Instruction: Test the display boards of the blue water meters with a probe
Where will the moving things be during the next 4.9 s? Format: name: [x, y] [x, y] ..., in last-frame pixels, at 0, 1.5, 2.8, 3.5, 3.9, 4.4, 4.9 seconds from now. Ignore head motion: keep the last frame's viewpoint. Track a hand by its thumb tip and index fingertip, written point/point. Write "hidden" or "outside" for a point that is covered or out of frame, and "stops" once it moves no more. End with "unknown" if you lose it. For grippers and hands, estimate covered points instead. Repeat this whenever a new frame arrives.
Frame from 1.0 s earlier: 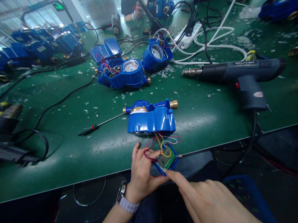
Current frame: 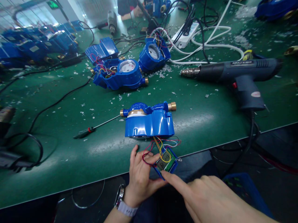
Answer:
green-handled screwdriver probe: hidden hidden [190, 162] [196, 167] [199, 170] [195, 171] [185, 167]
left hand: [165, 170]/[159, 157] [167, 168]/[159, 154] [170, 172]/[160, 154] [169, 171]/[158, 149] [160, 173]/[150, 150] [164, 172]/[151, 159] [161, 171]/[156, 167]
right hand: [194, 200]/[165, 174] [186, 196]/[163, 168] [196, 164]/[175, 148] unknown

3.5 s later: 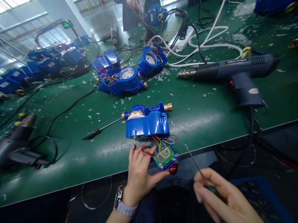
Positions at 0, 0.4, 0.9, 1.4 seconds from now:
green-handled screwdriver probe: [191, 163] [194, 166] [191, 167] [182, 164]
left hand: [167, 169]/[156, 147] [159, 170]/[149, 149] [163, 169]/[150, 157] [158, 168]/[154, 164]

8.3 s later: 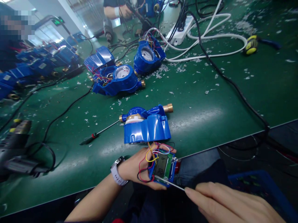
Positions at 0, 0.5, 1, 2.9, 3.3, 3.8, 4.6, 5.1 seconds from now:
green-handled screwdriver probe: hidden hidden [183, 190] [176, 188] [182, 190] [177, 183] [178, 186] [177, 182]
left hand: [165, 196]/[169, 150] [164, 195]/[170, 151] [163, 199]/[171, 151] [163, 200]/[171, 153] [163, 195]/[170, 152] [163, 201]/[173, 155] [162, 199]/[173, 153] [152, 208]/[169, 149]

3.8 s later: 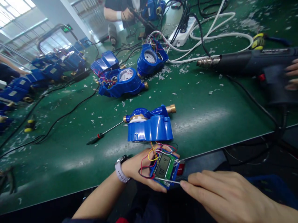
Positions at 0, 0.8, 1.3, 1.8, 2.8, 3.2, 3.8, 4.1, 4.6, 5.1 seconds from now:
LCD display board in blue cover: [165, 167] [164, 168] [162, 169] [132, 174] [142, 165] [144, 164] stops
green-handled screwdriver probe: [180, 183] [181, 187] [179, 182] [152, 173] [151, 152] [150, 152] [148, 152] [146, 152] [148, 151] [152, 153]
left hand: [165, 200]/[175, 155] [165, 199]/[176, 154] [155, 206]/[172, 150] [134, 196]/[126, 153] [157, 181]/[136, 151] [152, 171]/[138, 151] [154, 170]/[139, 150] [151, 171]/[139, 150] stops
right hand: [209, 186]/[184, 189] [186, 191]/[177, 187] [201, 189]/[182, 183] [179, 179]/[155, 178] [173, 161]/[158, 159] [173, 162]/[156, 158] [163, 170]/[160, 170] [157, 170]/[159, 174] [156, 165]/[157, 166] [165, 165]/[162, 168]

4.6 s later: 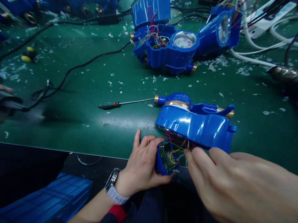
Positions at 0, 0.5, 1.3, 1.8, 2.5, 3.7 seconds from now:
LCD display board in blue cover: [168, 158] [167, 158] [164, 163] [164, 164] [167, 163] [172, 169]
green-handled screwdriver probe: [183, 149] [186, 154] [193, 160] [192, 166] [185, 166] [200, 172]
left hand: [169, 169]/[166, 143] [169, 169]/[167, 143] [167, 176]/[165, 145] [168, 177]/[165, 146] [172, 174]/[166, 146] [180, 191]/[168, 147]
right hand: [199, 174]/[194, 173] [209, 178]/[198, 177] [221, 177]/[194, 166] [233, 196]/[196, 172] [211, 198]/[188, 171] [236, 208]/[205, 182]

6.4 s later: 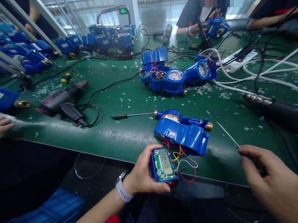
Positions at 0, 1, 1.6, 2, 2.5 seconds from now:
blue water meter body: [182, 131] [183, 131] [188, 123] [183, 121] [183, 124]
LCD display board in blue cover: [164, 165] [229, 189] [239, 148] [219, 125] [216, 112]
green-handled screwdriver probe: [239, 147] [266, 173] stops
left hand: [169, 193]/[161, 148] [180, 149]/[188, 126] [195, 110]/[192, 101] [195, 103]/[192, 106] [185, 104]/[186, 102]
right hand: [242, 159]/[238, 152] [226, 186]/[222, 159] [264, 145]/[243, 130] [235, 113]/[216, 108] [234, 95]/[222, 88]

